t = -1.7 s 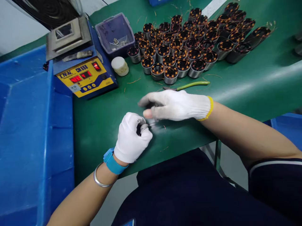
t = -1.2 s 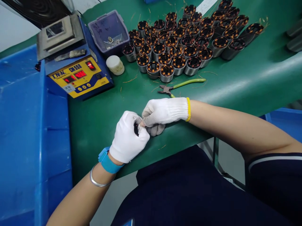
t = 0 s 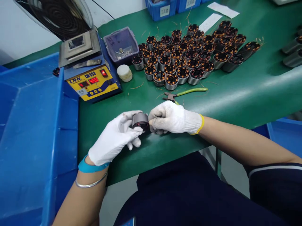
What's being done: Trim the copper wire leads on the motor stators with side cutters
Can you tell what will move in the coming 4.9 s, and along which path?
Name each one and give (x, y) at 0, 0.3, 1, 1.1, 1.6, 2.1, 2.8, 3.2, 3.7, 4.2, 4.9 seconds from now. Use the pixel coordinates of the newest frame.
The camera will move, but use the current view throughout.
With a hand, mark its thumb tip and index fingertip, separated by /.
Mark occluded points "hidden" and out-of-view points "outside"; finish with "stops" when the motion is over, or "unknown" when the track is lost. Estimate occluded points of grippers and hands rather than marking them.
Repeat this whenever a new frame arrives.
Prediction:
green-handled side cutters: (176, 97) (176, 97) (176, 97) (176, 97) (176, 97) (176, 97) (176, 97) (176, 97) (178, 104) (175, 112) (153, 131)
copper-wound motor stator: (140, 122) (143, 129) (143, 130) (145, 129) (145, 132) (140, 124) (135, 123) stops
left hand: (146, 127)/(142, 114) (145, 138)/(135, 146) (126, 113)/(139, 125) (137, 114)/(152, 136) (152, 131)/(153, 124) (149, 127)/(142, 112) (137, 125)/(138, 119) (135, 122)/(138, 121) (135, 120)/(139, 121) (137, 119)/(140, 121) (139, 119)/(141, 121)
right hand: (150, 124)/(153, 129) (151, 120)/(152, 123) (152, 123)/(154, 126) (153, 122)/(155, 126) (153, 129)/(155, 131) (150, 125)/(145, 116) (175, 122)/(180, 101) (189, 123)/(188, 92) (193, 111)/(194, 100) (172, 130)/(163, 106) (152, 140)/(146, 133)

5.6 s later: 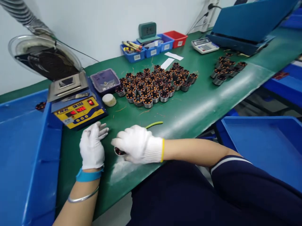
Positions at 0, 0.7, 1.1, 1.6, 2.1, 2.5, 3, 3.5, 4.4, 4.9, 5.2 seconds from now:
copper-wound motor stator: (121, 149) (221, 84) stops
copper-wound motor stator: (164, 96) (165, 95) (135, 156) (134, 146) stops
left hand: (95, 124)/(98, 123) (110, 123)/(108, 123) (137, 167)/(133, 128) (143, 152)/(129, 125) (144, 148)/(128, 123) (142, 149)/(124, 122) (139, 149)/(128, 124) (139, 149)/(130, 124) (138, 150)/(123, 122) (138, 147)/(120, 123) (138, 147)/(121, 123)
right hand: (121, 155)/(116, 145) (162, 100)/(163, 95) (137, 160)/(137, 155) (157, 131)/(155, 119) (143, 136)/(145, 137) (137, 142)/(133, 133) (138, 133)/(140, 133) (138, 140)/(126, 129) (141, 137)/(129, 127) (134, 140)/(123, 131) (137, 140)/(121, 131)

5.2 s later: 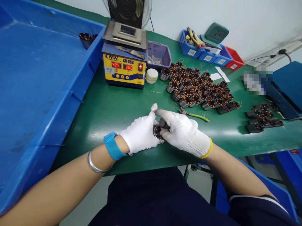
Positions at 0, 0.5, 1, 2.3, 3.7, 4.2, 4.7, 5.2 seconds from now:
left hand: (162, 136)/(156, 104) (160, 139)/(158, 105) (159, 136)/(157, 101) (159, 137)/(161, 103) (164, 141)/(163, 122) (163, 133)/(166, 130) (164, 133)/(166, 130) (164, 136)/(164, 125)
right hand: (166, 129)/(154, 112) (172, 124)/(166, 105) (163, 127)/(156, 121) (172, 127)/(169, 114) (165, 134)/(165, 134) (180, 129)/(176, 133) (184, 127)/(179, 126) (168, 133)/(168, 141)

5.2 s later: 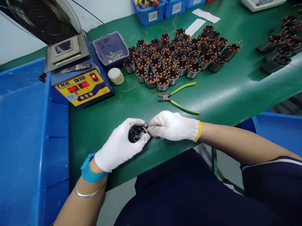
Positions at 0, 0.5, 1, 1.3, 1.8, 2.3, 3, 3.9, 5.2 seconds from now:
copper-wound motor stator: (137, 134) (144, 136) (144, 136) (142, 135) (141, 136) (139, 126) (139, 123) (140, 133) (129, 128)
left hand: (147, 135)/(144, 123) (144, 134)/(148, 133) (144, 134)/(147, 133) (148, 143)/(148, 128) (149, 141)/(143, 113) (146, 132)/(142, 118) (144, 137)/(136, 120) (152, 140)/(146, 126) (136, 127)/(134, 126)
right hand: (149, 130)/(155, 137) (151, 130)/(154, 136) (141, 141)/(153, 138) (146, 134)/(152, 136) (146, 134)/(151, 138) (150, 129)/(150, 132) (152, 124)/(153, 126) (153, 133)/(155, 135) (189, 111)/(184, 87)

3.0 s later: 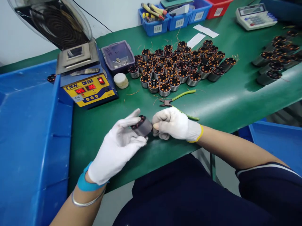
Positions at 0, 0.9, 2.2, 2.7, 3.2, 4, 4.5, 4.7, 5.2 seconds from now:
green-handled side cutters: (171, 103) (171, 103) (174, 104) (184, 103) (154, 134) (154, 126) (166, 113) stops
copper-wound motor stator: (143, 126) (143, 136) (131, 131) (129, 130) (130, 128) (125, 137) (139, 136) (208, 105) (257, 77)
left hand: (146, 139)/(139, 123) (154, 143)/(149, 129) (138, 129)/(136, 129) (136, 127)/(136, 130) (136, 125)/(137, 128) (118, 114)/(122, 113) (115, 108)/(114, 106) (122, 110)/(120, 108) (129, 110)/(126, 109)
right hand: (154, 127)/(155, 129) (155, 137)/(157, 138) (189, 117)/(185, 94) (181, 109)/(178, 96) (152, 150)/(145, 137) (157, 138)/(157, 126) (140, 140)/(134, 127) (202, 110)/(204, 95) (210, 77)/(231, 58)

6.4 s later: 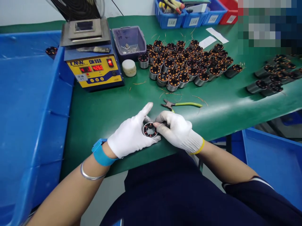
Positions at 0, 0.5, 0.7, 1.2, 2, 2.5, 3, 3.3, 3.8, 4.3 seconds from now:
left hand: (158, 137)/(151, 103) (157, 138)/(149, 101) (156, 137)/(143, 97) (156, 135)/(139, 96) (154, 136)/(150, 102) (159, 132)/(158, 122) (155, 131)/(157, 131) (155, 131)/(157, 130) (161, 143)/(159, 114) (163, 133)/(156, 126)
right hand: (156, 125)/(157, 125) (165, 130)/(167, 127) (153, 129)/(152, 117) (146, 124)/(146, 122) (156, 141)/(157, 113) (158, 130)/(156, 128) (173, 130)/(168, 129) (156, 137)/(164, 137) (157, 133)/(162, 137) (162, 138)/(164, 141)

